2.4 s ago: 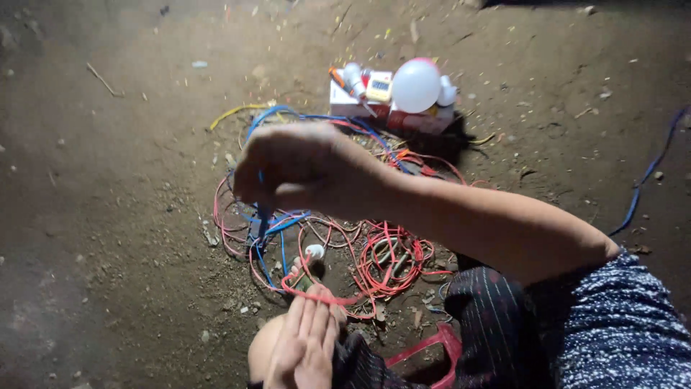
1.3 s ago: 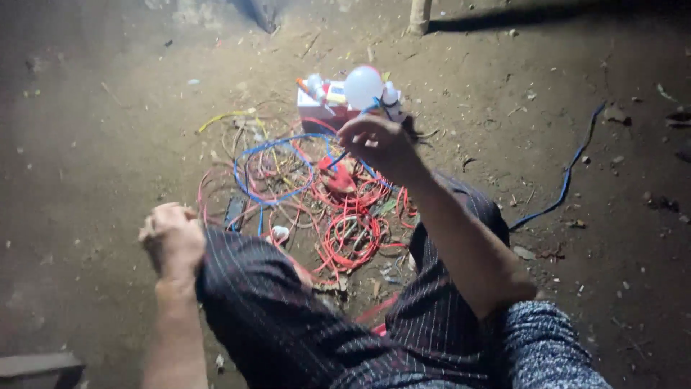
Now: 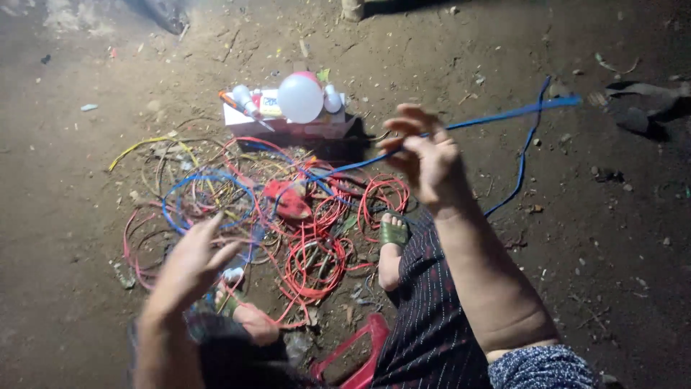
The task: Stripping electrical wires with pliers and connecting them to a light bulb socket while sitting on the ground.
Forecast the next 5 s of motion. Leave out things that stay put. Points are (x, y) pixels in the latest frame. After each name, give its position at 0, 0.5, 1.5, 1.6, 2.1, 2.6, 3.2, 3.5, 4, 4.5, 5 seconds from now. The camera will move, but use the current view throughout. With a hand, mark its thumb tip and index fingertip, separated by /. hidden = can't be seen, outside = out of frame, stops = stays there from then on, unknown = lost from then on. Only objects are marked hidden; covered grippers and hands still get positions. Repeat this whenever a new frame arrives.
blue electrical wire: (345, 169) (326, 212) (304, 233) (312, 239) (294, 220) (297, 223) (304, 230) (307, 232) (303, 241) (297, 237) (298, 232)
left hand: (234, 250)/(221, 219) (289, 254)/(302, 242) (288, 253)/(299, 246) (296, 258)/(305, 250) (285, 234)/(285, 236) (288, 245)/(292, 231) (300, 250)/(304, 239) (300, 255)/(307, 246) (299, 249)/(303, 249) (292, 245)/(298, 259) (291, 251)/(298, 240)
right hand: (408, 136)/(406, 105) (377, 163)/(367, 138) (367, 157)/(362, 138) (347, 180)/(339, 156) (327, 194)/(323, 167) (347, 172)/(361, 127) (354, 174)/(407, 111) (370, 148)/(356, 139) (316, 241)/(306, 224) (312, 227)/(301, 208) (328, 201)/(319, 200)

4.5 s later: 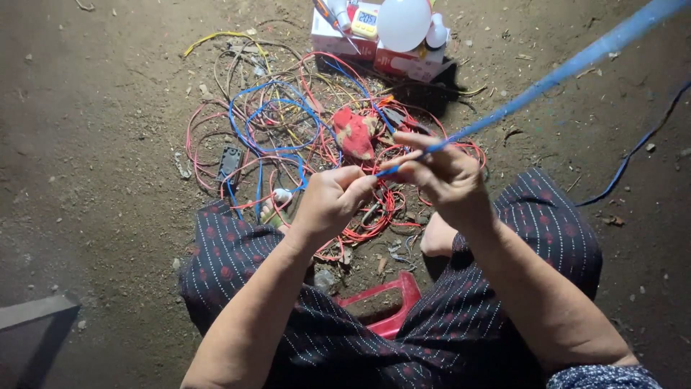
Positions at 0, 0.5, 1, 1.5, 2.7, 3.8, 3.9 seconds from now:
left hand: (370, 181)/(370, 198) (367, 188)/(377, 178) (359, 185)/(370, 179) (354, 180)/(364, 176) (358, 188)/(368, 178) (363, 189)/(376, 184) (364, 188)/(377, 181)
right hand: (405, 168)/(398, 143) (428, 144)/(413, 141) (435, 136)/(421, 135) (459, 123)/(444, 120) (440, 131)/(433, 126) (403, 168)/(400, 157) (402, 168)/(399, 159)

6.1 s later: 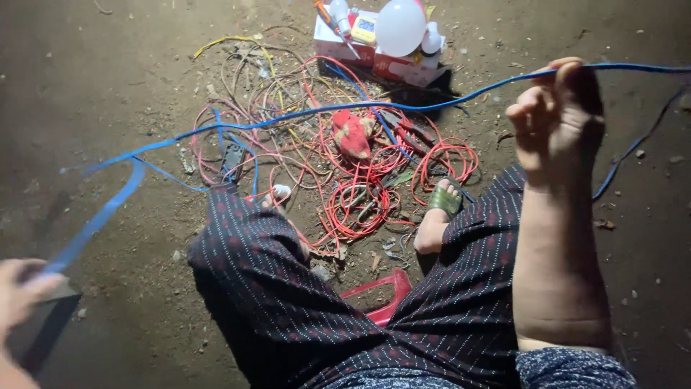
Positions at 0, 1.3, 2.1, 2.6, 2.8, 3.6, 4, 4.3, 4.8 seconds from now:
blue electrical wire: (292, 116) (389, 141) (377, 114) (375, 97) (372, 90) (342, 99) (354, 142) (346, 148) (340, 140)
red-handled pliers: (397, 123) (397, 123) (394, 108) (399, 103) (417, 108) (544, 146) (421, 145) (431, 153) (442, 149)
left hand: (80, 291)/(60, 272) (374, 150)/(378, 150) (365, 120)/(374, 111) (365, 105)/(374, 97) (362, 99)/(369, 98) (328, 126)/(341, 116) (341, 154)/(350, 154) (322, 154)/(332, 156) (303, 152)/(316, 149)
right hand: (576, 70)/(561, 71) (459, 116)/(468, 92) (398, 118)/(408, 92) (408, 89)/(415, 100) (426, 122)/(429, 106) (582, 203)/(552, 114) (430, 174)/(415, 142) (437, 179)/(420, 145) (444, 174)/(428, 121)

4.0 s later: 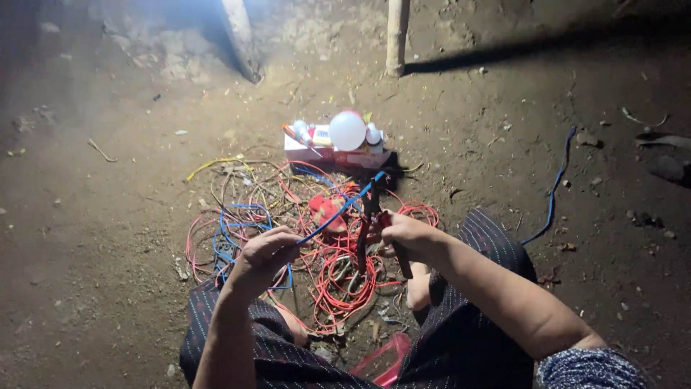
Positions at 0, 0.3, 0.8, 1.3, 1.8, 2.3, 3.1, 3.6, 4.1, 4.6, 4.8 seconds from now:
blue electrical wire: (308, 238) (305, 242) (306, 234) (309, 234) (311, 231) (335, 239) (340, 239) (340, 241) (340, 238) stops
red-handled pliers: (375, 221) (381, 226) (385, 221) (385, 219) (378, 227) (370, 237) (366, 244) (376, 237) (366, 251) (376, 233) (385, 225)
left hand: (299, 249)/(307, 247) (288, 251)/(296, 250) (278, 250)/(287, 245) (283, 250)/(293, 246) (288, 246)/(295, 244) (324, 248)/(330, 251) (335, 248)/(340, 252) (333, 251)/(337, 250) (331, 246)/(337, 250) stops
right hand: (383, 245)/(366, 221) (385, 249)/(368, 224) (386, 244)/(366, 207) (391, 239)/(375, 205) (382, 244)/(360, 212) (379, 267)/(360, 230) (381, 272)/(369, 237) (385, 262)/(375, 230) (368, 268)/(352, 245) (385, 257)/(377, 225) (394, 252)/(383, 214)

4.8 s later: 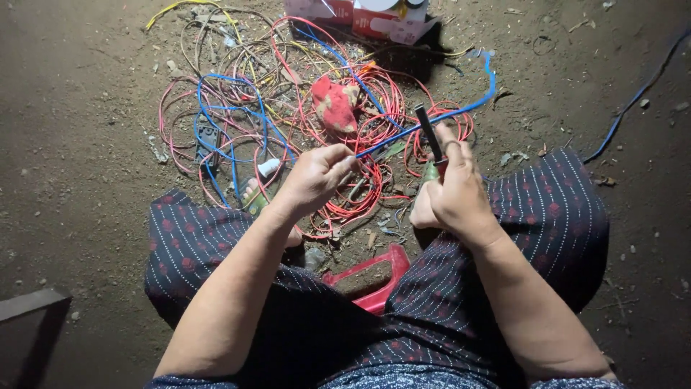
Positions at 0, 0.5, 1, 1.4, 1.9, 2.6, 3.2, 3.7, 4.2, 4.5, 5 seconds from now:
blue electrical wire: (369, 150) (367, 155) (364, 162) (361, 162) (366, 159) (373, 164) (368, 163) (364, 161) (365, 163) (363, 160) (362, 158)
red-handled pliers: (434, 146) (400, 157) (389, 162) (380, 170) (400, 167) (396, 174) (400, 170) (402, 171) (394, 172) (396, 177) (403, 175)
left hand: (353, 161)/(358, 167) (353, 168)/(355, 173) (358, 173)/(361, 177) (356, 175)/(364, 177) (357, 172)/(363, 180) (363, 174)/(369, 175) (357, 175)/(362, 178) (353, 175)/(357, 177) (352, 174)/(355, 177) (350, 172)/(354, 174) (347, 169)/(352, 174)
right hand: (437, 185)/(435, 129) (412, 193)/(412, 143) (409, 200)/(405, 152) (406, 199)/(397, 151) (400, 198)/(396, 160) (396, 203)/(385, 160) (401, 199)/(390, 162) (396, 199)/(388, 169) (390, 199)/(384, 169) (395, 200)/(382, 168) (395, 192)/(384, 172)

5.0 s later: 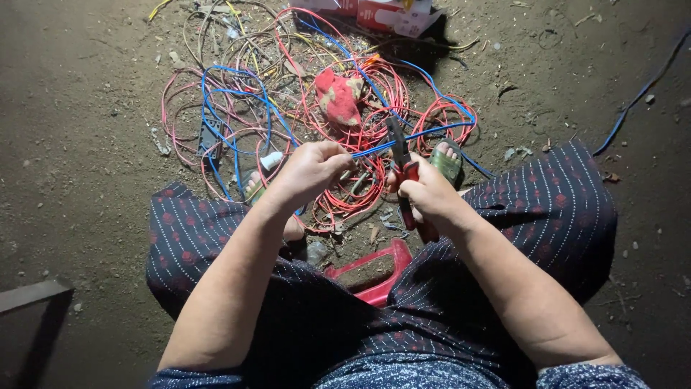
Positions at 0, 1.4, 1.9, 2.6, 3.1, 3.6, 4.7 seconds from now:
blue electrical wire: (365, 152) (368, 163) (376, 165) (369, 170) (371, 167) (365, 164) (377, 154)
red-handled pliers: (406, 171) (397, 190) (378, 176) (391, 192) (391, 190) (397, 166) (377, 165)
left hand: (350, 164)/(355, 169) (354, 172)/(353, 182) (359, 178)/(356, 178) (355, 182)/(359, 178) (360, 176)/(362, 180) (352, 169)/(346, 170) (355, 166)/(352, 160)
right hand: (398, 188)/(388, 167) (394, 212)/(374, 178) (391, 210)/(385, 161) (390, 214)/(374, 189) (390, 209)/(382, 170) (403, 198)/(409, 148) (386, 196)/(397, 149)

